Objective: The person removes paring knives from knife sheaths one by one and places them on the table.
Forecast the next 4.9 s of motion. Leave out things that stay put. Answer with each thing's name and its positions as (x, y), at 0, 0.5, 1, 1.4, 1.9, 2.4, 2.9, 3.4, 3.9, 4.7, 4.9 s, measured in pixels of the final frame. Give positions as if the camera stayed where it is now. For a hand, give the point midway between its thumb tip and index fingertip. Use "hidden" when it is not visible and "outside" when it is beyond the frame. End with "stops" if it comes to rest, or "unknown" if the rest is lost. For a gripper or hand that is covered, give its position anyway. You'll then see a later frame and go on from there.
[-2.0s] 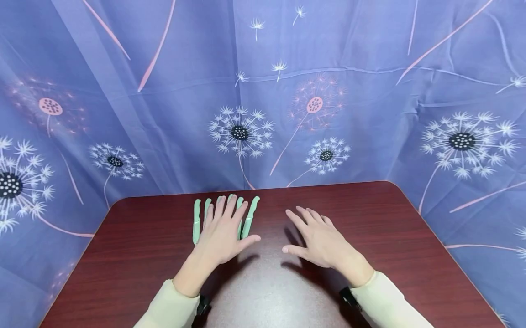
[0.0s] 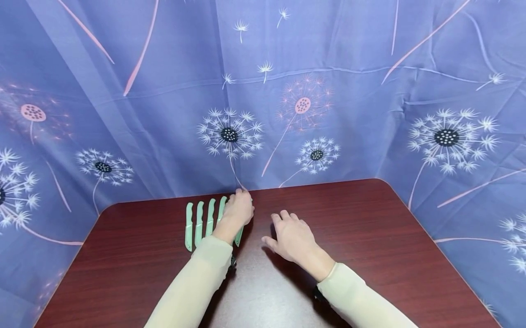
mint green paring knife: hidden hidden hidden (251, 223) (251, 223) (253, 224) (255, 222) (257, 219) (261, 214) (260, 209) (259, 210)
mint green knife sheath: (238, 235) (241, 234) (250, 235) (255, 235) (256, 234) (259, 233) (262, 230) (266, 226) (271, 221) (272, 212) (271, 212)
left hand: (251, 197) (250, 200) (250, 205) (250, 208) (251, 209) (251, 210) (250, 208) (249, 201) (256, 202) (258, 207) (256, 208)
right hand: (271, 228) (267, 231) (263, 233) (260, 235) (260, 238) (264, 237) (267, 236) (272, 231) (278, 224) (279, 214) (279, 213)

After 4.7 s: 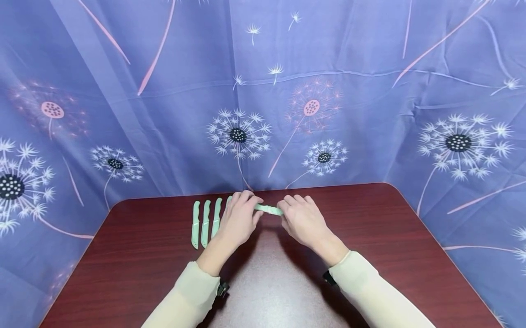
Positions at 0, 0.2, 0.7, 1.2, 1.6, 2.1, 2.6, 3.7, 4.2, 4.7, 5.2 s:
mint green paring knife: (267, 209) (266, 210) (265, 214) (264, 216) stops
left hand: (265, 207) (262, 208) (259, 211) (255, 215) (255, 217) stops
right hand: (286, 215) (285, 213) (283, 214) (280, 217) (279, 218) (276, 217) (276, 218) (277, 220) (280, 219) (281, 218) (288, 214)

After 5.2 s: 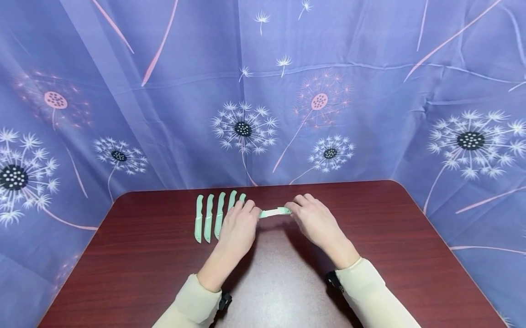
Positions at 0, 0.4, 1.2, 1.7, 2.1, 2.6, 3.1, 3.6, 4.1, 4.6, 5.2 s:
mint green paring knife: (266, 213) (267, 212) (290, 210) (310, 217) (317, 218) (320, 220) (325, 221) (325, 221) (328, 223) (329, 225) (331, 227)
mint green knife sheath: (288, 210) (297, 206) (324, 204) (335, 215) (337, 222) stops
left hand: (259, 215) (259, 213) (284, 217) (304, 223) (312, 224) (316, 225) (323, 227) (327, 229) (328, 226) (328, 224) (331, 221)
right hand: (292, 211) (304, 206) (332, 208) (341, 220) (345, 227) (348, 229) (345, 228) stops

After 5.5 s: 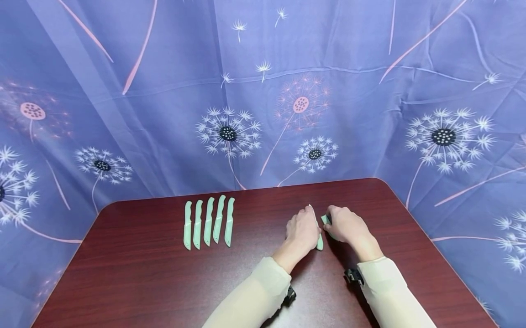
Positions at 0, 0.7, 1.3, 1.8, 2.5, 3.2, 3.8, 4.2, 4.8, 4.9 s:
left hand: (317, 218) (318, 219) (319, 219) (314, 220) (290, 207) (259, 203) (242, 202) (239, 201) stops
right hand: (330, 223) (330, 221) (330, 221) (329, 218) (316, 212) (293, 218) (275, 228) (268, 231) stops

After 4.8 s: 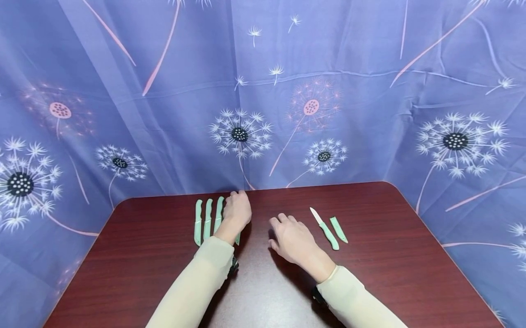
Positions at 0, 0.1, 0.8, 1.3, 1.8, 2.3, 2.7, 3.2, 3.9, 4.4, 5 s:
mint green paring knife: hidden hidden hidden hidden (252, 227) (256, 230) (258, 232) (264, 221) (268, 206) (268, 208) (268, 212)
mint green knife sheath: (238, 238) (238, 238) (243, 235) (248, 235) (256, 238) (261, 238) (264, 238) (272, 227) (278, 210) (277, 209) (275, 213)
left hand: (246, 202) (246, 202) (247, 204) (249, 210) (252, 215) (255, 214) (254, 215) (260, 206) (265, 201) (263, 208) (261, 213)
right hand: (274, 233) (274, 233) (272, 234) (269, 236) (266, 242) (268, 246) (272, 245) (280, 233) (287, 214) (284, 210) (280, 212)

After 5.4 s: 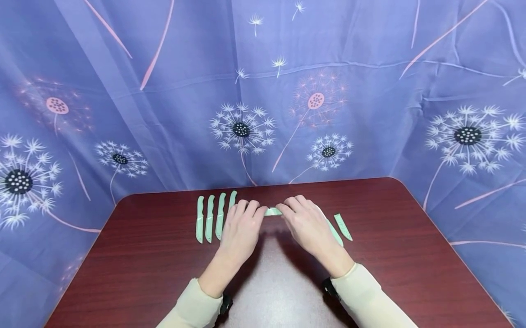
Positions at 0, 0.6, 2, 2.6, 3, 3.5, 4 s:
mint green paring knife: (270, 211) (270, 211) (265, 209) (264, 206) (273, 209) (290, 213) (301, 218)
mint green knife sheath: (279, 211) (282, 210) (288, 205) (299, 202) (311, 205) (318, 213) (315, 216)
left hand: (264, 211) (263, 212) (257, 209) (258, 210) (271, 214) (290, 218) (302, 222)
right hand: (283, 210) (285, 210) (292, 206) (303, 205) (314, 207) (321, 215) (321, 219)

